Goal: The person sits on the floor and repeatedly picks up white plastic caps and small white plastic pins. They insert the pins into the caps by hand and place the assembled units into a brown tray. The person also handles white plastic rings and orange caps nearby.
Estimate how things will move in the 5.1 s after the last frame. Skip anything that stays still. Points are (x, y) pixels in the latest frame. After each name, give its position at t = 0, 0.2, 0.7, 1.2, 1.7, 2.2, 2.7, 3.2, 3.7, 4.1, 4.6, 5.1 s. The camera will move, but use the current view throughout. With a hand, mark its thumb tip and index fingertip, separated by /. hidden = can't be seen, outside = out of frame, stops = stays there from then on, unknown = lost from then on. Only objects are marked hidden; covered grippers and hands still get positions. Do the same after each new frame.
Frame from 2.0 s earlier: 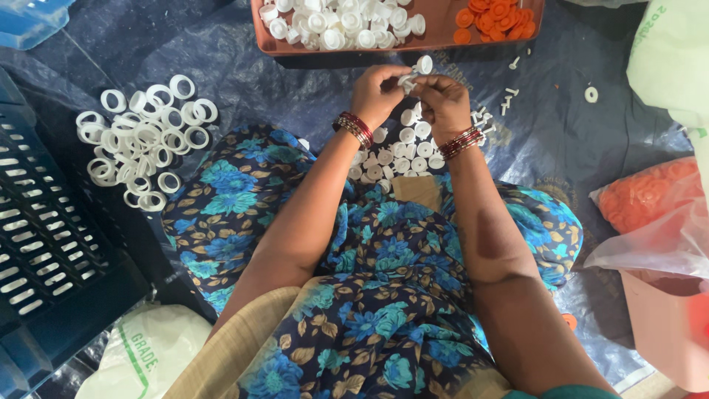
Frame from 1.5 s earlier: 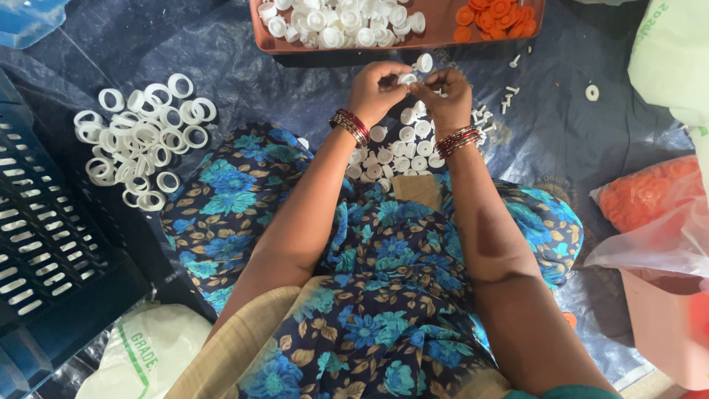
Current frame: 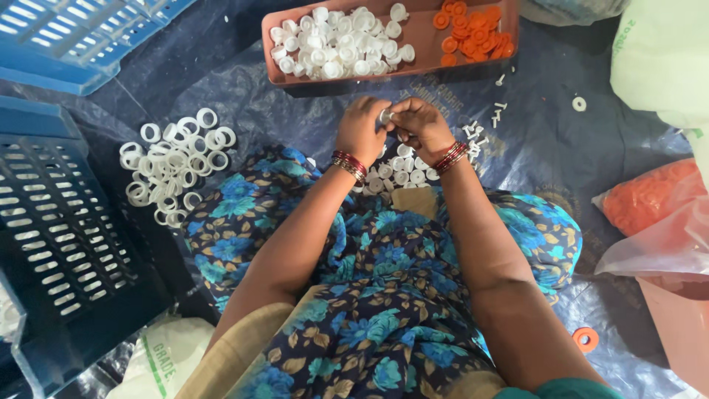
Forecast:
white plastic cap: (384, 116) (386, 115) (369, 87) hidden hidden hidden hidden hidden hidden hidden hidden hidden
white plastic cap: hidden hidden hidden (409, 126) (404, 117) (391, 124) (391, 124) (391, 124) (391, 124) (391, 124) (387, 116) (394, 109)
handful of small white pins: hidden hidden (425, 121) (435, 111) (424, 116) (402, 112) (408, 112) (419, 113) (423, 113) (422, 102) (417, 113) (426, 115)
left hand: (383, 128)/(386, 105) (386, 127)/(387, 103) (377, 98)/(367, 78) (379, 111)/(378, 95) (395, 122)/(390, 107) (381, 105)/(380, 99) (383, 104)/(388, 98) (388, 106)/(394, 102) (396, 109)/(400, 103) (328, 70)/(312, 67) (388, 119)/(386, 107) (396, 116)/(395, 103)
right hand: (395, 118)/(396, 113) (394, 118)/(396, 114) (423, 94)/(424, 101) (440, 97)/(439, 93) (424, 95)/(415, 96) (406, 112)/(399, 104) (400, 115)/(397, 111) (400, 111)/(400, 112) (400, 111)/(406, 111) (413, 101)/(414, 96) (405, 112)/(404, 109) (402, 115)/(410, 110)

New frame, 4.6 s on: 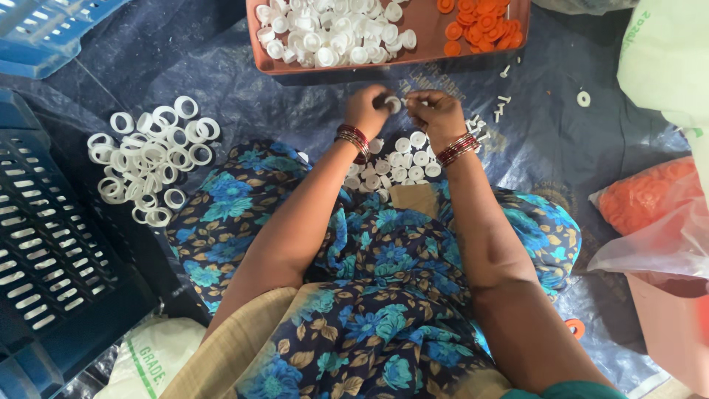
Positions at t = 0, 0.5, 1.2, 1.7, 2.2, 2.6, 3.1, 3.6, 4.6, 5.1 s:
white plastic cap: (376, 145) (376, 145) (376, 145) (381, 139) (394, 94) (397, 94) (404, 93) hidden hidden hidden
handful of small white pins: (424, 102) (432, 104) (434, 105) (425, 101) (420, 95) (425, 98) (433, 101) (430, 88) hidden hidden
left hand: (392, 106)/(391, 94) (401, 104)/(400, 91) (343, 49)/(304, 31) (380, 136)/(384, 129) (391, 98)/(393, 88) (396, 98)/(393, 86) (406, 103)/(406, 91) (387, 91)/(379, 83) (396, 86)/(387, 90) (403, 91)/(402, 82)
right hand: (411, 101)/(410, 97) (408, 103)/(416, 98) (429, 92)/(431, 81) (423, 93)/(425, 86) (416, 97)/(421, 88) (409, 97)/(419, 90) (408, 97)/(421, 92) (435, 79)/(432, 76) (406, 103)/(406, 98) (440, 95)/(441, 92)

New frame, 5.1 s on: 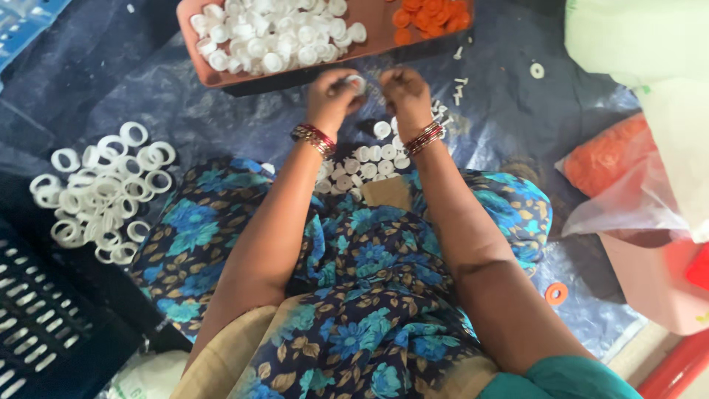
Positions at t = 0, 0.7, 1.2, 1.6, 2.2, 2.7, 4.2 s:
white plastic cap: hidden hidden (356, 131) (356, 131) (356, 131) (367, 121) (349, 88)
handful of small white pins: hidden hidden hidden hidden (467, 91) (424, 112) (382, 106)
left hand: (355, 85)/(354, 76) (313, 50)/(287, 38) (329, 63)/(310, 50) (339, 72)/(326, 59) (360, 97)/(354, 88) (371, 118)/(369, 109) (354, 86)/(362, 85)
right hand: (393, 84)/(394, 82) (436, 101)/(457, 116) (413, 79)/(437, 54) (408, 89)/(418, 82) (482, 65)/(470, 68) (433, 85)/(419, 92) (371, 102)/(364, 93)

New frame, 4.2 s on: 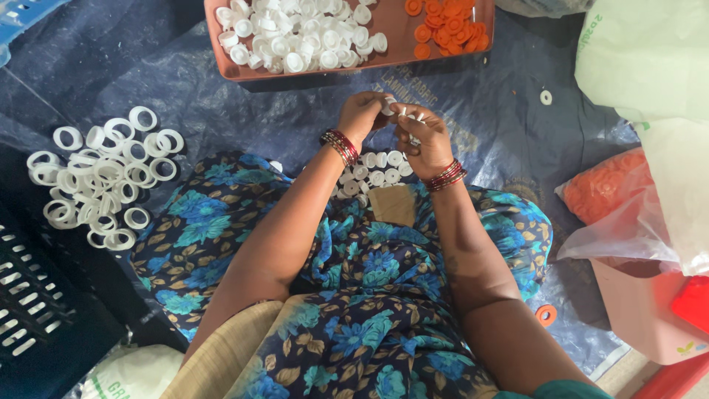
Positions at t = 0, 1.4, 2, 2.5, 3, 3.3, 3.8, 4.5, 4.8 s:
white plastic cap: hidden hidden (411, 134) (389, 124) (387, 107) (390, 102) (395, 103) stops
handful of small white pins: (414, 124) (417, 125) (444, 117) (432, 122) (419, 127) (415, 127) (417, 125) (420, 123) (425, 118)
left hand: (384, 101)/(391, 100) (395, 106)/(398, 103) (392, 116)/(387, 99) (395, 132)/(394, 114) (396, 116)/(392, 96) (390, 111)/(393, 88) (389, 112)/(397, 91) (397, 112)/(400, 93) (398, 113)/(401, 96)
right hand: (405, 119)/(398, 109) (403, 109)/(403, 129) (458, 92)/(445, 92) (437, 100)/(430, 97) (431, 102)/(421, 113) (424, 103)/(413, 110) (411, 112)/(412, 107) stops

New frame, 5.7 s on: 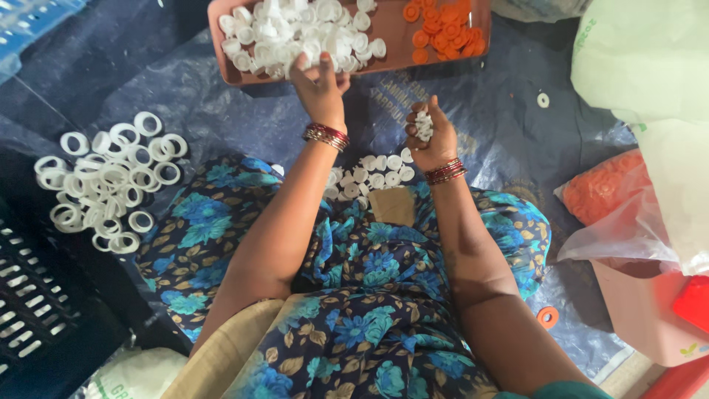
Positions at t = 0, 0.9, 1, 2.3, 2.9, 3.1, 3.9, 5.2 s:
handful of small white pins: (423, 125) hidden hidden (571, 28) (529, 99) (523, 110) (522, 123) (504, 118)
small pile of white caps: (371, 175) (371, 175) (371, 175) (371, 175) (371, 175) (371, 175) (389, 135) (411, 195)
right hand: (436, 98)/(421, 109) (435, 109)/(423, 137) (443, 107)/(430, 135) outside (564, 71)/(545, 80) (559, 84)/(537, 92) (561, 94)/(530, 103) (536, 84)/(517, 95)

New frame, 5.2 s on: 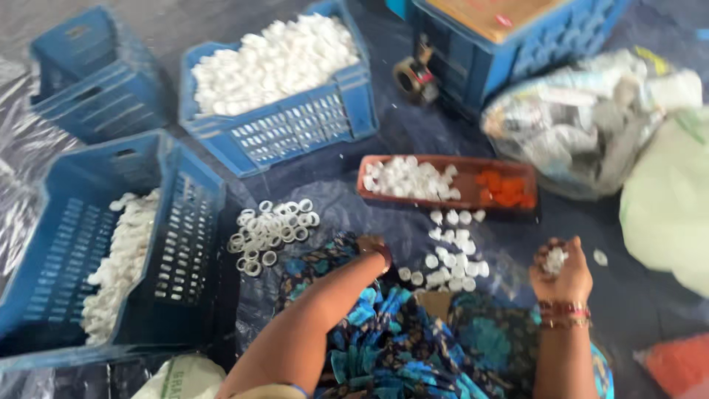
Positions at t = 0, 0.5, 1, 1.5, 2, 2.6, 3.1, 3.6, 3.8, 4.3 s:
handful of small white pins: (554, 260) (546, 251) (554, 239) (550, 233) (553, 237) (553, 235) (554, 234) (555, 235) (552, 236) (549, 237)
small pile of white caps: (452, 257) (452, 257) (452, 257) (452, 257) (442, 244) (445, 243) (447, 243) (450, 237) (451, 235) (453, 231)
left hand: (381, 254)/(378, 248) (390, 246)/(388, 240) (407, 261)/(400, 236) (422, 270)/(418, 253) (432, 268)/(429, 259) (424, 267)/(419, 263) (459, 280)/(470, 276) (487, 275)/(475, 275) (480, 284)/(468, 280) (497, 262)/(493, 263)
right hand: (577, 236)/(560, 242) (571, 227)/(549, 233) (577, 217)/(555, 222) (575, 211)/(550, 215) (578, 214)/(554, 218) (577, 213)/(553, 219) (579, 211)/(556, 217) (579, 212)/(556, 219) (576, 212)/(553, 219) (570, 213)/(550, 220)

